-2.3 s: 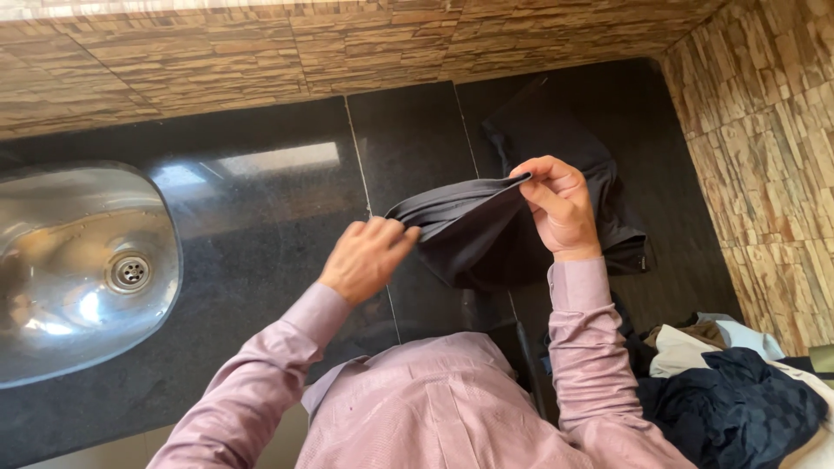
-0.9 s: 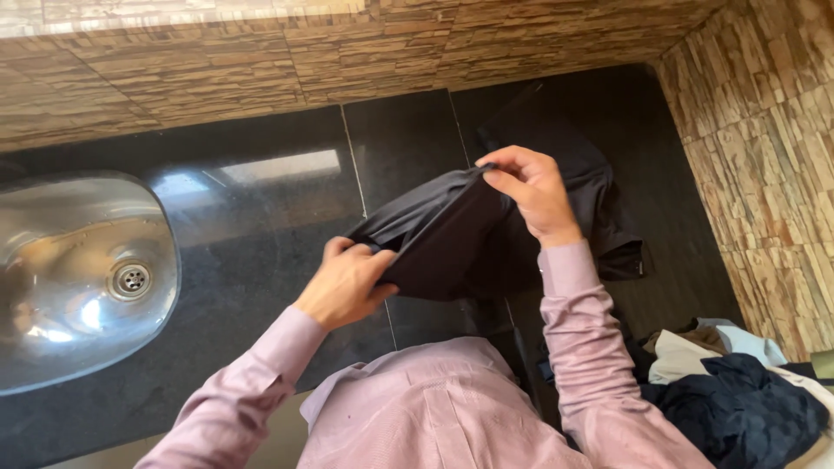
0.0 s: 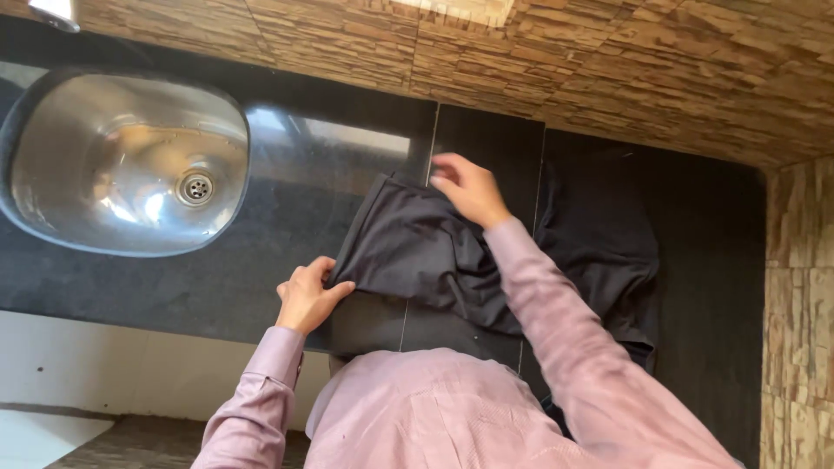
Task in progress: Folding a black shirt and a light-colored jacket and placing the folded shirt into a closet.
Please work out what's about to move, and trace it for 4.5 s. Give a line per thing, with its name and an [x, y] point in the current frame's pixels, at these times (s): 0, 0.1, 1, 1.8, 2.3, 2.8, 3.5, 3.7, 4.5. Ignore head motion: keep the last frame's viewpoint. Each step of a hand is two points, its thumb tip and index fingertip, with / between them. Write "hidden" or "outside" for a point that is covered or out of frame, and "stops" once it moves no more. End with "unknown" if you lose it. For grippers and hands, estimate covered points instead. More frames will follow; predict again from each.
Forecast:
black T-shirt: [476, 271] [480, 272] [511, 263] [505, 268] [504, 270] [489, 266] [501, 264] [512, 269] [497, 265]
left hand: [351, 285]/[335, 270] [349, 279]/[335, 277] [410, 199]/[404, 189] [419, 294]/[409, 232] [398, 258]/[381, 206] [377, 256]/[366, 220] [402, 261]/[389, 212] [391, 234]/[384, 198] [334, 183]/[320, 183]
right hand: [435, 180]/[436, 161] [472, 196]/[474, 181] [536, 231]/[547, 208] [527, 264]/[558, 233] [518, 277]/[559, 248] [496, 272]/[528, 239] [441, 280]/[454, 239] [435, 267]/[445, 229] [385, 269]/[386, 227]

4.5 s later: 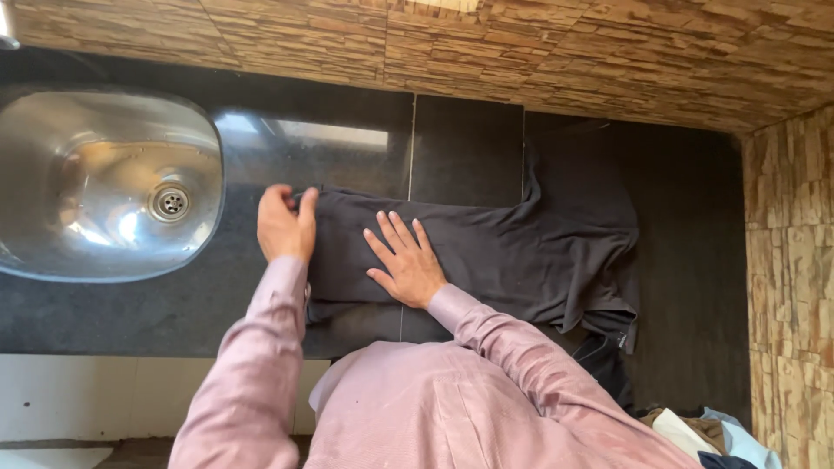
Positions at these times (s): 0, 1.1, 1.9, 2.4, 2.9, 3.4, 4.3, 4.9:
black T-shirt: [482, 258] [458, 271] [445, 280] [463, 273] [470, 260] [495, 230] [481, 241] [495, 255]
left hand: [307, 191]/[293, 193] [283, 318]/[277, 302] [251, 326]/[260, 323] [364, 305]/[365, 261] [455, 273]/[460, 229] [478, 258]/[487, 215] [555, 216]/[561, 216] [576, 199]/[581, 202]
right hand: [370, 274]/[367, 231] [385, 309]/[362, 294] [394, 322]/[390, 314] [379, 303]/[392, 267] [474, 271]/[508, 235] [603, 273]/[610, 258] [588, 262]/[594, 263] [591, 266]/[598, 270]

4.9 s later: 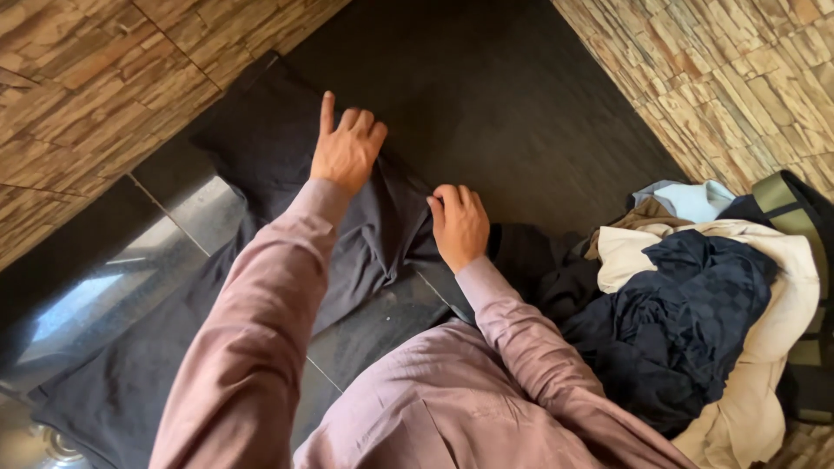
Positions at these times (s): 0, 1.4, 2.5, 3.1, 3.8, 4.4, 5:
black T-shirt: [341, 267] [248, 289] [238, 294] [232, 289] [225, 299] [289, 263] [265, 279]
left hand: [368, 145]/[376, 141] [337, 253]/[319, 221] [331, 253]/[314, 220] [328, 254]/[311, 221] [379, 274]/[358, 229] [226, 153]/[162, 130] [265, 210]/[212, 154]
right hand: [430, 198]/[439, 196] [392, 287]/[409, 281] [380, 302]/[401, 284] [403, 280]/[404, 274] [372, 200]/[367, 197] [290, 109]/[289, 76] [358, 151]/[353, 141]

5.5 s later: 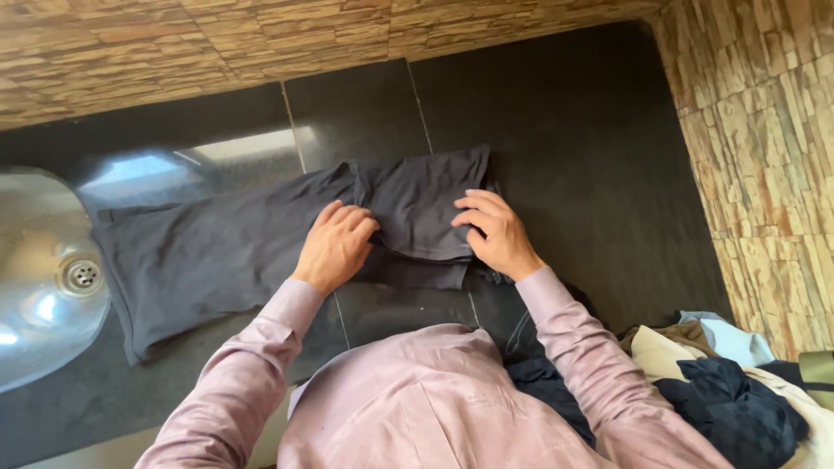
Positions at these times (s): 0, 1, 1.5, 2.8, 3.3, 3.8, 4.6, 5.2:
black T-shirt: [297, 237] [304, 246] [269, 247] [269, 262] [282, 255] [284, 254] [289, 253] [297, 247]
left hand: [370, 246]/[376, 227] [382, 217]/[382, 190] [297, 257]/[296, 236] [290, 279]/[270, 242] [229, 260]/[223, 258] [258, 277]/[254, 264] [225, 242]/[203, 235] [224, 181]/[204, 140]
right hand: [472, 229]/[457, 224] [441, 195]/[442, 163] [382, 220]/[406, 197] [341, 268]/[330, 214] [357, 267]/[365, 250] [313, 234]/[307, 225] [281, 208]/[283, 188] [277, 161]/[281, 88]

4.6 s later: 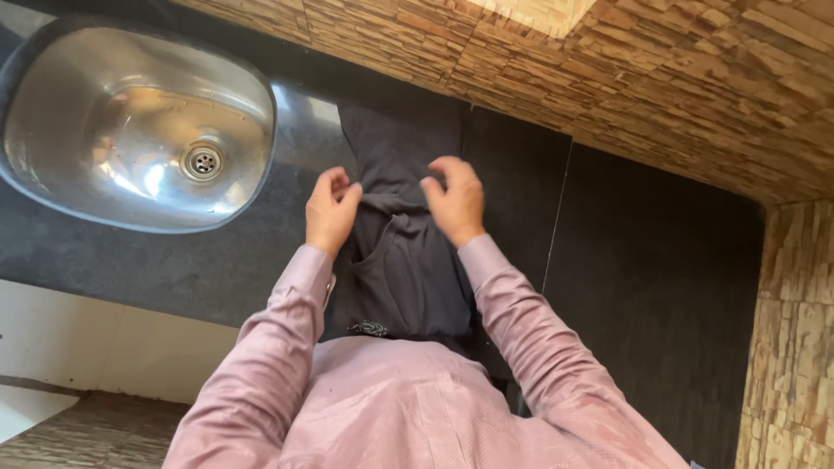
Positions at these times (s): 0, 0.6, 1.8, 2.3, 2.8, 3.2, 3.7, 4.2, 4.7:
black T-shirt: [404, 221] [420, 221] [420, 272] [421, 268] [426, 268] [423, 276] [425, 275] [416, 271] [417, 286]
left hand: [361, 186]/[341, 171] [411, 141]/[414, 103] [389, 214]/[375, 216] [375, 204]/[361, 202] [396, 224]/[385, 217] [391, 283]/[407, 271] [345, 295]/[363, 286] [370, 240]/[341, 197] [397, 215]/[384, 201]
right hand: [423, 184]/[434, 169] [440, 147]/[471, 94] [467, 216]/[476, 218] [483, 228]/[482, 234] [500, 249]/[512, 251] [482, 296]/[485, 284] [504, 308]/[507, 297] [470, 259]/[496, 221] [464, 285]/[463, 259]

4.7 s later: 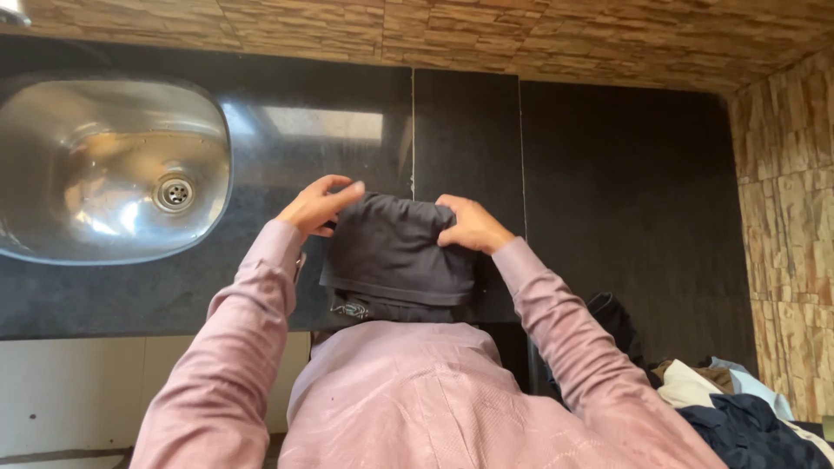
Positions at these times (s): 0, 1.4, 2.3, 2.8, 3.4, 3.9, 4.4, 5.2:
black T-shirt: [397, 254] [410, 212] [414, 222] [413, 219] [409, 214] [416, 213] [414, 219] [419, 191]
left hand: [360, 190]/[347, 183] [348, 260]/[342, 259] [367, 175]/[348, 168] [362, 147]/[353, 150] [359, 214]/[346, 234] [345, 238]/[346, 240] [337, 256]/[336, 250] [312, 204]/[332, 201]
right hand: [441, 241]/[435, 218] [474, 245]/[479, 242] [467, 197]/[482, 195] [478, 175]/[492, 175] [463, 180]/[486, 165] [475, 242]/[474, 247] [473, 260]/[476, 251] [407, 230]/[410, 192]

